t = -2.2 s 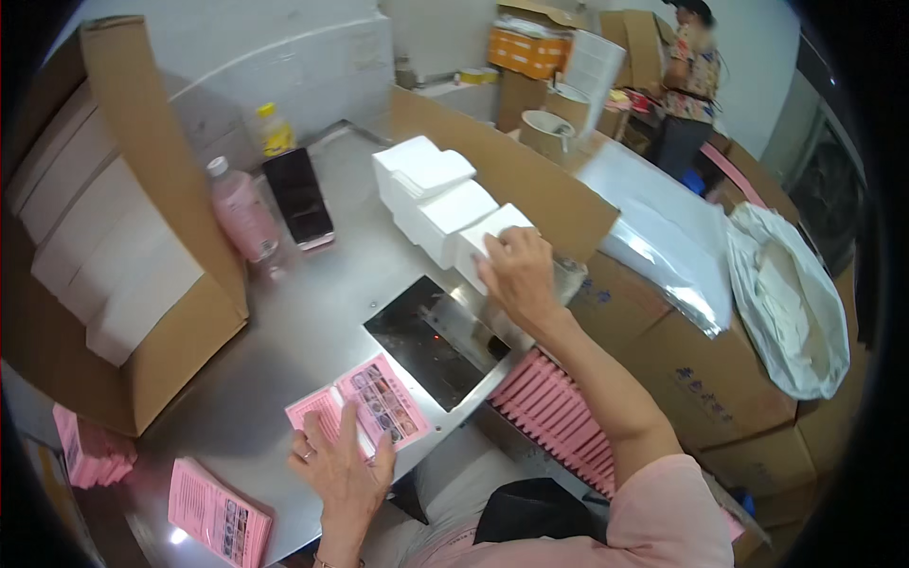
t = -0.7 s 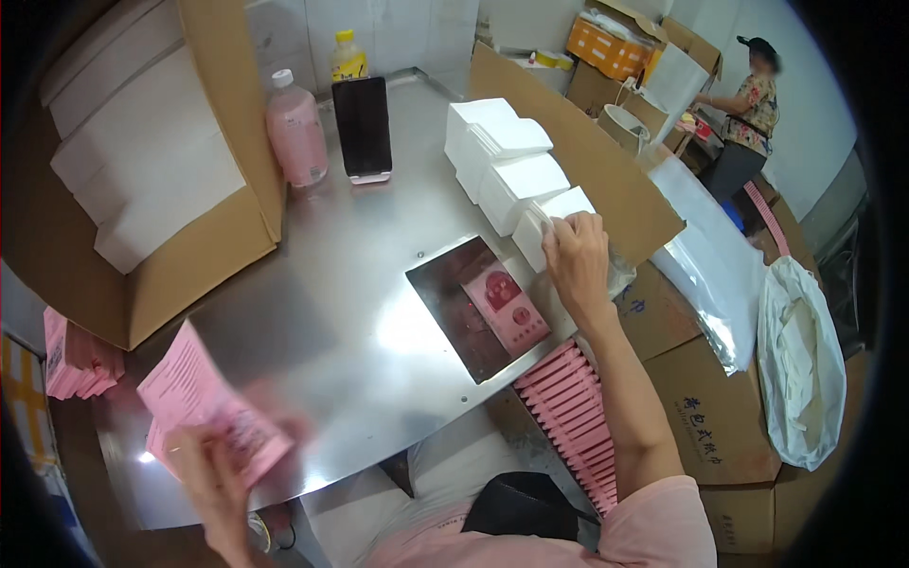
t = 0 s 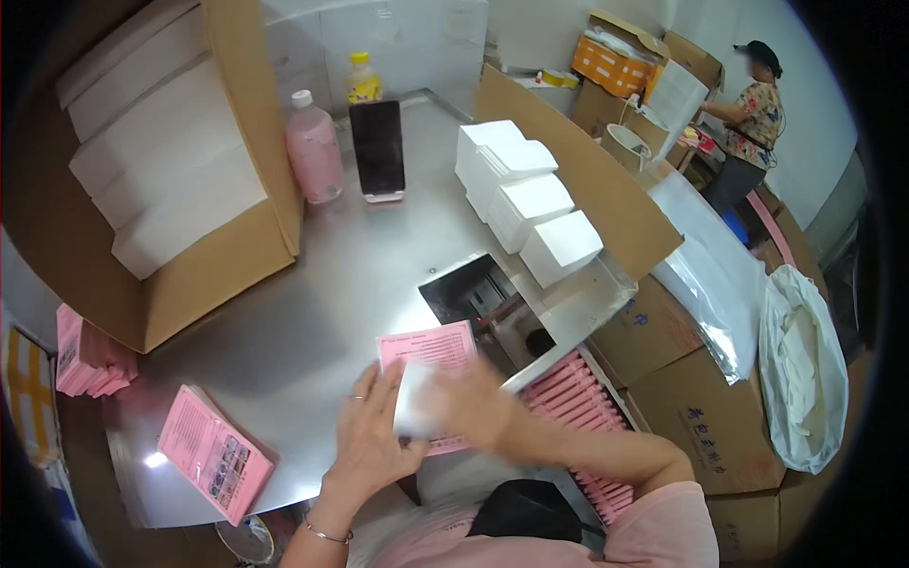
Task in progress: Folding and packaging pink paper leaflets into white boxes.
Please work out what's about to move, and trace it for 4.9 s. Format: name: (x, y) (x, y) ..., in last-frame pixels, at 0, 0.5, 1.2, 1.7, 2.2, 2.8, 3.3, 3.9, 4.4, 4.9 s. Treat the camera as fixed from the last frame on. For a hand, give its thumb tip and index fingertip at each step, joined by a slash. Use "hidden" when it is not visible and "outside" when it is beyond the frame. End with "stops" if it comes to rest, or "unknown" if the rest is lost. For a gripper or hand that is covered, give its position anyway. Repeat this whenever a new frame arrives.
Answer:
pink printed paper sleeve: (429, 386) (389, 383) (427, 374) (482, 301) (520, 332) hidden hidden hidden hidden hidden
pink printed paper sleeve: (212, 453) (212, 453) (212, 453) (212, 453) (372, 397) (417, 396) (420, 396) (418, 361) (405, 375) (426, 378)
white folded tissue bundle: (418, 398) (381, 377) hidden hidden hidden hidden hidden hidden hidden hidden
white folded tissue bundle: hidden (561, 236) (432, 414) hidden hidden hidden hidden hidden hidden hidden
white folded tissue bundle: hidden hidden hidden hidden hidden hidden hidden (568, 246) (568, 243) (436, 382)
left hand: (422, 433)/(410, 384) (409, 414)/(378, 376) (418, 422)/(397, 355) (277, 473)/(277, 458) (369, 417)/(372, 405) (419, 407)/(416, 400) (419, 405)/(416, 399) (449, 408)/(412, 348) (425, 397)/(401, 371) (437, 430)/(423, 365)
right hand: (461, 392)/(443, 366) (515, 292)/(520, 263) (437, 442)/(417, 430) (495, 320)/(489, 299) (552, 260)/(558, 254) (568, 252)/(568, 244) (574, 252)/(573, 247) (418, 388)/(408, 366) (556, 262)/(560, 252) (438, 396)/(418, 378)

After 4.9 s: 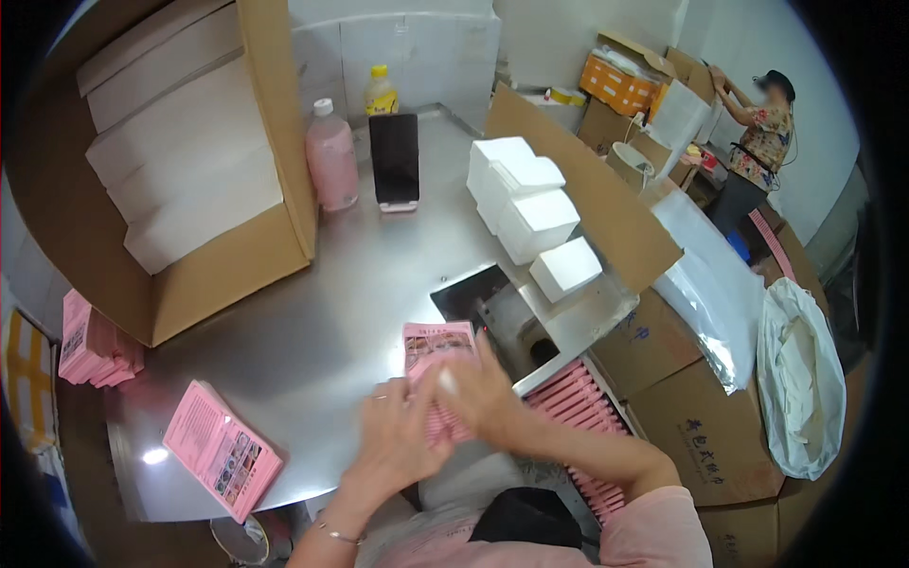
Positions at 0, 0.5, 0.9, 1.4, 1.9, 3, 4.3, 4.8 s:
pink printed paper sleeve: (440, 376) (507, 325) (507, 325) hidden hidden hidden hidden hidden
pink printed paper sleeve: (220, 449) (220, 443) (352, 394) (422, 386) (415, 380) (486, 325) hidden hidden
pink printed paper sleeve: hidden hidden (223, 437) (223, 437) (223, 437) (223, 437) (412, 379) (441, 388)
white folded tissue bundle: hidden (560, 259) (570, 260) (425, 419) (411, 383) hidden hidden hidden
white folded tissue bundle: hidden hidden hidden hidden hidden (571, 270) (407, 387) hidden
left hand: (445, 431)/(435, 367) (222, 474)/(211, 458) (357, 417)/(359, 399) (423, 442)/(400, 387) (434, 412)/(411, 370) (304, 470)/(296, 447) (429, 409)/(401, 373) (433, 417)/(424, 387)
right hand: (447, 398)/(428, 380) (536, 287)/(539, 268) (566, 277)/(569, 265) (434, 469)/(417, 445) (562, 279)/(570, 263) (500, 339)/(497, 327) (553, 288)/(562, 271) (557, 297)/(555, 276)

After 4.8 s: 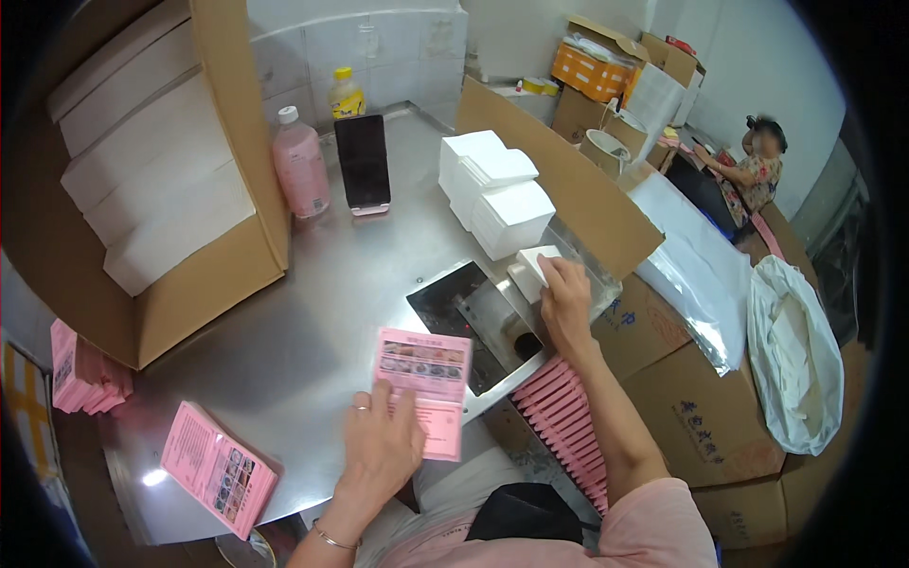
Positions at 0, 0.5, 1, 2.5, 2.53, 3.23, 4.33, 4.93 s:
pink printed paper sleeve: (420, 393) (423, 346) (496, 333) hidden hidden hidden hidden hidden
pink printed paper sleeve: (217, 467) (217, 467) (216, 464) (392, 383) (392, 385) (396, 386) (404, 386) (469, 340)
white folded tissue bundle: hidden hidden hidden (576, 234) (577, 218) (516, 201) (412, 407) hidden
left hand: (417, 422)/(404, 393) (395, 435)/(389, 377) (216, 482)/(205, 472) (413, 415)/(369, 386) (412, 415)/(369, 387) (411, 407)/(375, 382) (405, 441)/(389, 389) (316, 477)/(315, 456)
right hand: (534, 291)/(531, 270) (429, 345)/(429, 337) (526, 289)/(529, 282) (558, 264)/(555, 248) (562, 243)/(561, 226) (500, 213)/(507, 215) (435, 420)/(415, 403) (480, 300)/(482, 285)

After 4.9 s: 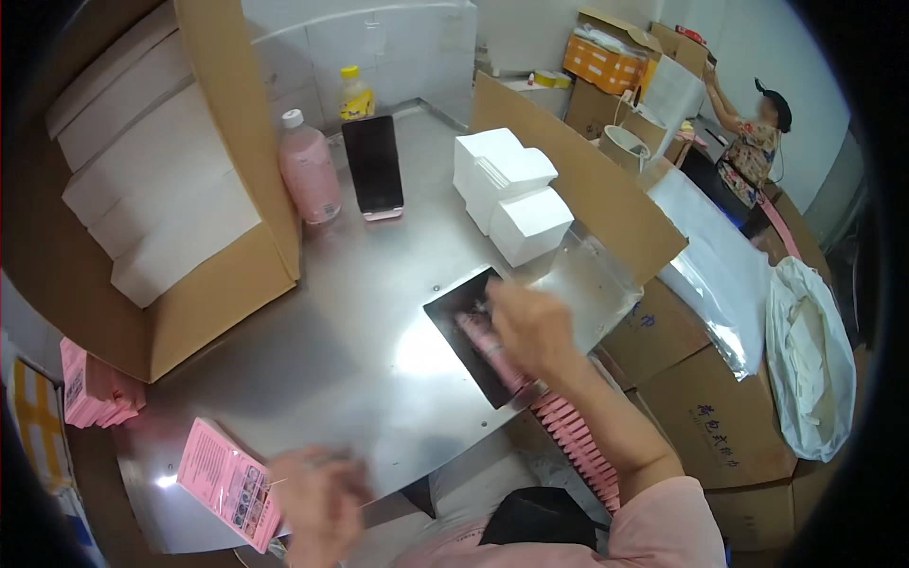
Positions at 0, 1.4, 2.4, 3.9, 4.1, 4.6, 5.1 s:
pink printed paper sleeve: (230, 483) (429, 367) (435, 399) hidden hidden hidden hidden
pink printed paper sleeve: hidden (234, 482) (234, 482) (392, 388) (385, 402) (414, 404) (429, 412)
white folded tissue bundle: hidden (577, 250) (436, 428) hidden hidden hidden hidden
white folded tissue bundle: hidden hidden (568, 254) (402, 373) (387, 409) hidden hidden
white folded tissue bundle: hidden hidden hidden hidden hidden (567, 255) (458, 366)
left hand: (334, 492)/(332, 472) (452, 435)/(411, 383) (435, 450)/(413, 386) (418, 430)/(384, 378) (395, 424)/(377, 384) (422, 433)/(398, 409) (432, 451)/(410, 411)
right hand: (502, 308)/(504, 291) (429, 416)/(419, 396) (445, 446)/(424, 423) (394, 422)/(391, 407) (522, 285)/(537, 269) (544, 280)/(549, 272) (479, 401)/(459, 385)

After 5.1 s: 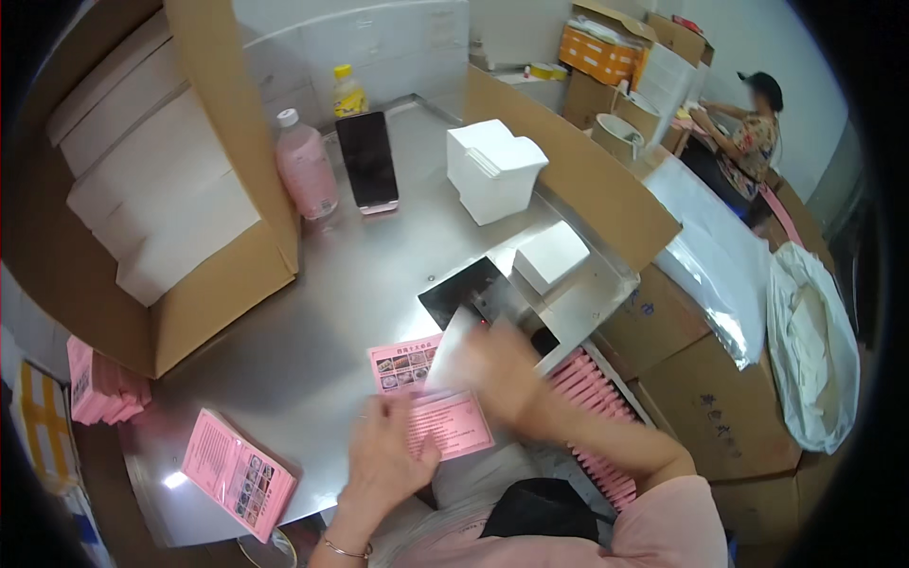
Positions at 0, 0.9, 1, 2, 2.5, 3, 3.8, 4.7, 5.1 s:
pink printed paper sleeve: (429, 399) (518, 321) (518, 321) hidden hidden hidden hidden hidden hidden
pink printed paper sleeve: (237, 473) (241, 457) (274, 425) (409, 388) (420, 388) (417, 386) (518, 317) hidden hidden
pink printed paper sleeve: hidden hidden hidden (242, 473) (242, 473) (242, 473) (241, 457) (421, 380) (414, 383)
white folded tissue bundle: hidden (555, 246) (558, 243) (405, 390) hidden hidden hidden hidden hidden
white folded tissue bundle: hidden hidden hidden (558, 249) (552, 248) (427, 380) hidden hidden hidden
white folded tissue bundle: hidden hidden hidden hidden hidden hidden (546, 249) (457, 342) (409, 386)
left hand: (432, 437)/(410, 397) (238, 480)/(230, 470) (287, 451)/(287, 443) (429, 417)/(403, 382) (435, 414)/(406, 389) (441, 437)/(414, 375) (248, 469)/(248, 464) (441, 433)/(405, 375) (436, 420)/(406, 382)
right hand: (477, 386)/(457, 371) (546, 266)/(551, 255) (548, 262)/(551, 259) (545, 274)/(553, 254) (547, 268)/(547, 260) (426, 398)/(405, 375) (536, 268)/(539, 258) (435, 397)/(419, 372) (533, 278)/(539, 263)

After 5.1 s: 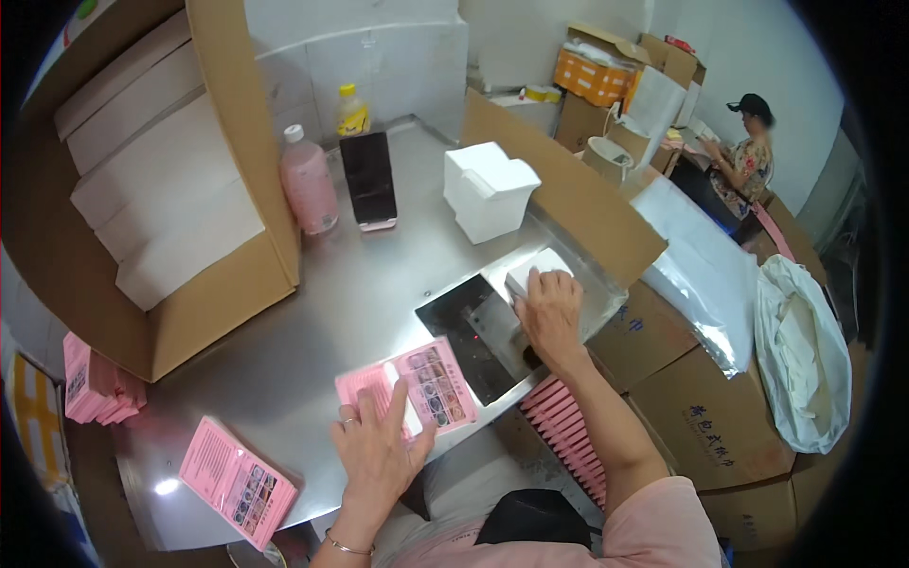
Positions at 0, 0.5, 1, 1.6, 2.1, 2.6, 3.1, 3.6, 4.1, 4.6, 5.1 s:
pink printed paper sleeve: (406, 395) (431, 405) (453, 345) (508, 334) hidden hidden hidden hidden hidden hidden hidden
pink printed paper sleeve: (236, 481) (236, 481) (236, 481) (246, 458) (407, 405) (384, 411) (406, 403) (407, 400) (407, 400) (404, 397) (467, 346)
white folded tissue bundle: (538, 271) (505, 290) hidden hidden hidden hidden hidden hidden hidden hidden hidden
white folded tissue bundle: hidden hidden hidden (534, 273) (404, 446) (378, 410) hidden hidden hidden hidden hidden
white folded tissue bundle: hidden hidden hidden hidden (532, 287) (532, 281) (540, 150) (501, 178) (506, 180) (415, 434) hidden
left hand: (428, 430)/(399, 393) (430, 440)/(417, 405) (414, 462)/(402, 414) (241, 477)/(238, 465) (415, 462)/(397, 422) (406, 439)/(382, 405) (420, 425)/(391, 399) (419, 425)/(390, 403) (418, 424)/(390, 404) (405, 451)/(376, 396) (350, 480)/(338, 454)
right hand: (522, 295)/(528, 281) (515, 312)/(506, 286) (459, 341)/(454, 333) (528, 289)/(531, 285) (437, 461)/(418, 441) (508, 309)/(521, 281) (525, 175)/(521, 164) (495, 193)/(504, 191) (502, 191)/(504, 190) (438, 475)/(408, 465) (476, 358)/(479, 359)

